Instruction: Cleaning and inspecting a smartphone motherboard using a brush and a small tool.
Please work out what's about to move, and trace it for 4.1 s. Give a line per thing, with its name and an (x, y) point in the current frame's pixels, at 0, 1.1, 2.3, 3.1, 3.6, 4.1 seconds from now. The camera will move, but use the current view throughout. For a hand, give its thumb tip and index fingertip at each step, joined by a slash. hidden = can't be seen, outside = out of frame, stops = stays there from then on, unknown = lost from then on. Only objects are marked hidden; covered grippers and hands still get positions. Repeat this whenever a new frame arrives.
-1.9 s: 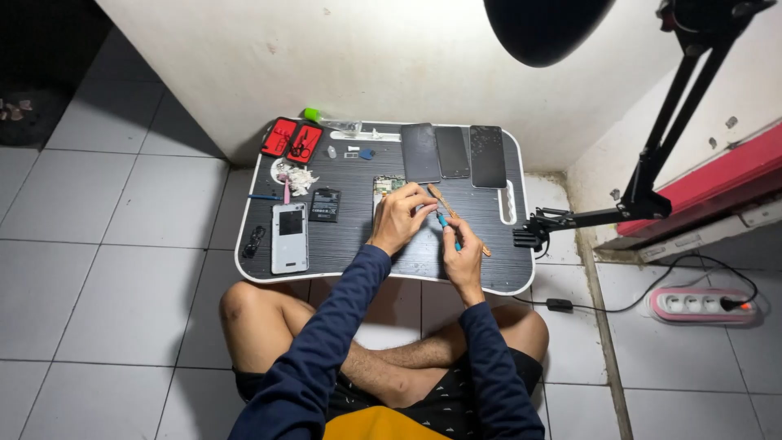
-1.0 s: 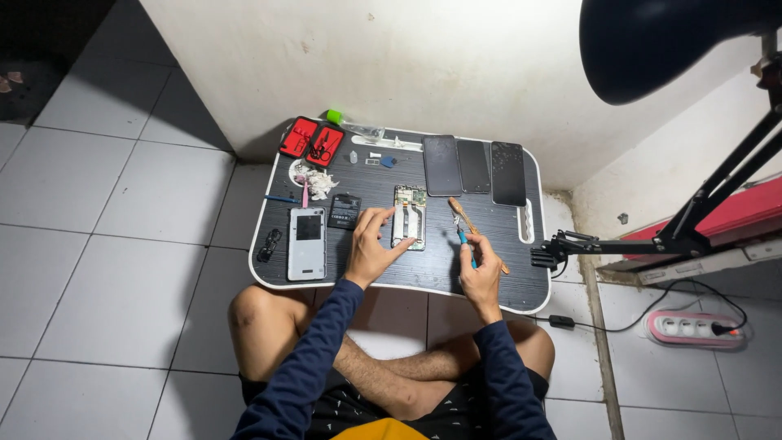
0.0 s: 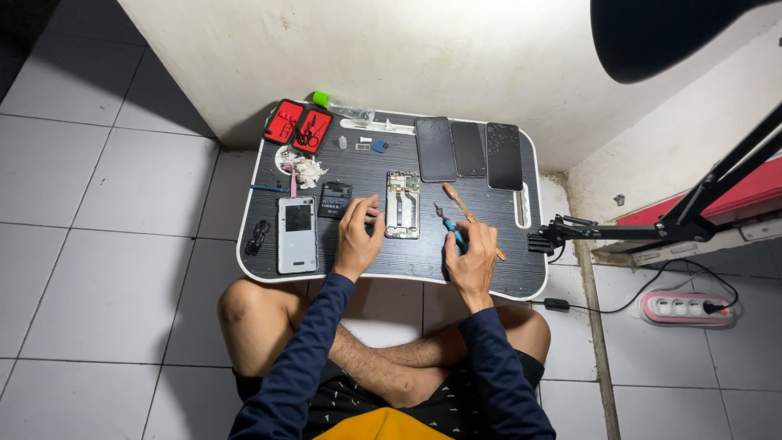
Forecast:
blue precision screwdriver: (451, 227) hidden hidden hidden (462, 244) (462, 244)
left hand: (381, 215)/(377, 198) (375, 212)/(376, 199) (377, 185)/(397, 181) (368, 187)/(399, 178) stops
right hand: (452, 233)/(457, 225) (411, 246)/(414, 164) (402, 244)/(408, 166) (402, 234)/(403, 232) (402, 226)/(402, 224) (393, 238)/(391, 239)

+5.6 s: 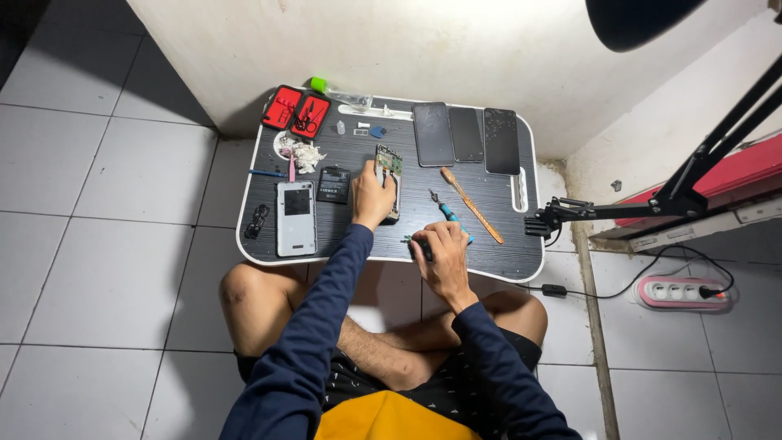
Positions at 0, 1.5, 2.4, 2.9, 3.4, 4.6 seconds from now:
opened smartphone with exposed motherboard: (387, 181) (395, 188) (395, 188) (395, 188) (395, 188) (363, 180)
blue precision screwdriver: (450, 216) (450, 216) (450, 216) (450, 216) (404, 184) hidden
orange toothbrush: (472, 205) (471, 206) (473, 207) (459, 221) (404, 192) (492, 191)
small green circuit board: (414, 241) (411, 212) (426, 194) (427, 195) (390, 204) (454, 201)
left hand: (389, 177)/(383, 169) (401, 207)/(403, 214) (419, 190)/(414, 198) (414, 189)/(415, 199) (373, 206)/(381, 213) (387, 195)/(393, 169)
right hand: (412, 240)/(415, 238) (470, 217)/(478, 207) (479, 214)/(479, 211) (452, 228)/(463, 228) (400, 199)/(409, 203) (465, 203)/(461, 205)

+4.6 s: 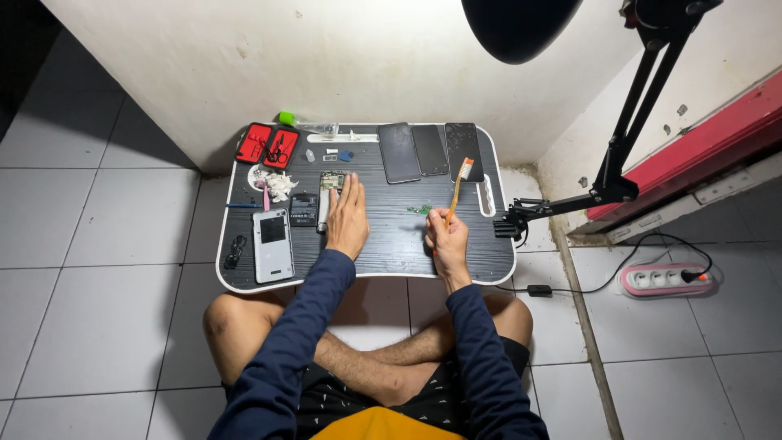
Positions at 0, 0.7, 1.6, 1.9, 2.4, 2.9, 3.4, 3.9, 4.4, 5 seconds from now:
orange toothbrush: (456, 197) (447, 202) (416, 224) (414, 225) (407, 230) (415, 226) (414, 227) (407, 229) (416, 223) (415, 225)
small green circuit board: (422, 210) (410, 203) (395, 204) (395, 205) (400, 200) (394, 203) stops
left hand: (358, 211)/(361, 186) (398, 203)/(402, 209) (385, 202)/(392, 212) stops
right hand: (432, 210)/(429, 213) (453, 212)/(435, 211) (420, 238)/(417, 227) (419, 241)/(416, 229) (413, 245)/(408, 234) (418, 240)/(416, 227) (419, 243)/(417, 231) (413, 246)/(410, 235) (421, 239)/(419, 228) (420, 242)/(418, 231)

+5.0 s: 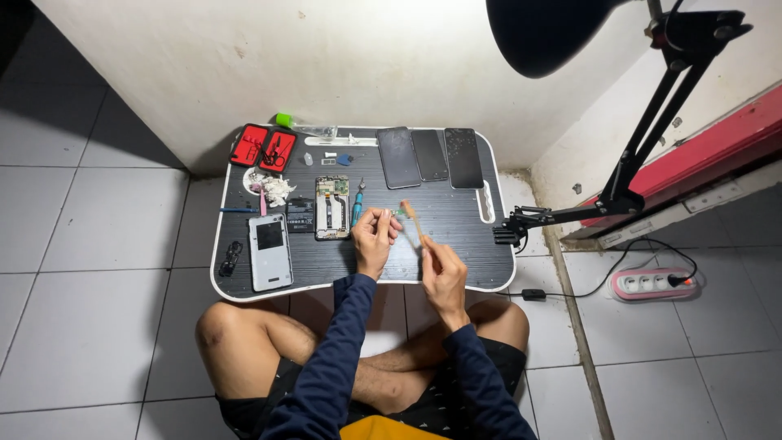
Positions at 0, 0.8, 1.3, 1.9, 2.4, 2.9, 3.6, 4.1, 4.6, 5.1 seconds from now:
orange toothbrush: (420, 233) (427, 230) (425, 203) (427, 200) (433, 238) (423, 242) (430, 237) (419, 245) (430, 239) (423, 242)
small green circuit board: (400, 213) (402, 209) (408, 215) (414, 222) (404, 217) (407, 211) (402, 217) stops
left hand: (387, 208)/(394, 222) (387, 209)/(395, 222) (414, 223)/(417, 220) (409, 219)/(412, 216) (398, 212)/(403, 209) stops
right hand: (425, 251)/(423, 240) (428, 249)/(425, 240) (417, 210)/(414, 214) (422, 213)/(422, 209) (440, 251)/(436, 239) (429, 255)/(425, 244) (434, 251)/(432, 240) (425, 258)/(422, 247) (434, 253)/(432, 242) (429, 256)/(426, 246)

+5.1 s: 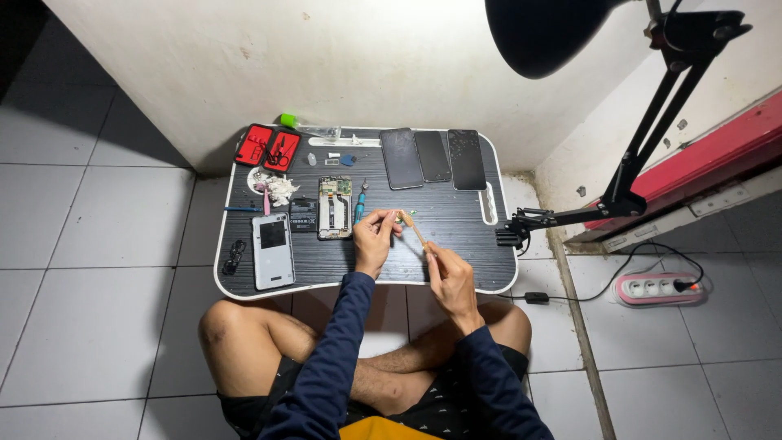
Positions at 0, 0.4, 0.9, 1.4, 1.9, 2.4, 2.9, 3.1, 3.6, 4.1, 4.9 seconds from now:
orange toothbrush: (423, 242) (430, 243) (432, 261) (433, 258) (429, 266) (431, 268) (440, 226) (439, 229) (428, 273) (434, 230) (434, 230)
small green circuit board: (403, 218) (412, 216) (413, 225) (414, 234) (415, 243) (410, 242) (410, 244) (408, 243) (402, 246) (397, 248) (233, 236)
left hand: (395, 212)/(400, 211) (406, 221)/(408, 216) (410, 244)/(407, 246) (408, 255)/(410, 244) (407, 256)/(409, 246) (404, 256)/(406, 245) (406, 242)/(402, 242) (409, 248)/(405, 238) (401, 245)/(400, 244) (396, 242)/(396, 241) (224, 237)/(227, 232)
right hand: (428, 256)/(426, 246) (434, 256)/(432, 246) (440, 270)/(434, 259) (439, 269)/(435, 258) (434, 280)/(429, 268) (437, 284)/(433, 272) (445, 239)/(441, 227) (443, 241)/(440, 228) (435, 285)/(425, 275) (442, 245)/(436, 230) (439, 244)/(436, 232)

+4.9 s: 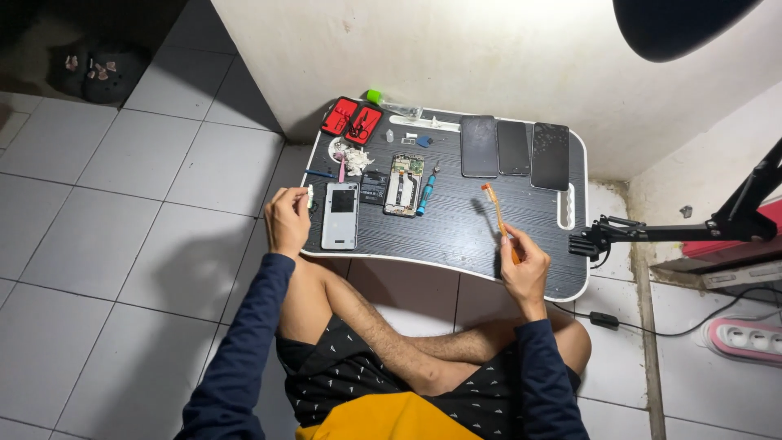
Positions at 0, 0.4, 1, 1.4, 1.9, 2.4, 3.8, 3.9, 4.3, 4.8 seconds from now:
left hand: (301, 195)/(305, 191) (311, 195)/(311, 193) (316, 189)/(315, 184) (373, 199)/(371, 179) (378, 204)/(379, 154) (378, 202)/(387, 145) (364, 173)/(360, 152) (366, 175)/(359, 155) (372, 173)/(366, 156) (439, 209)/(428, 195)

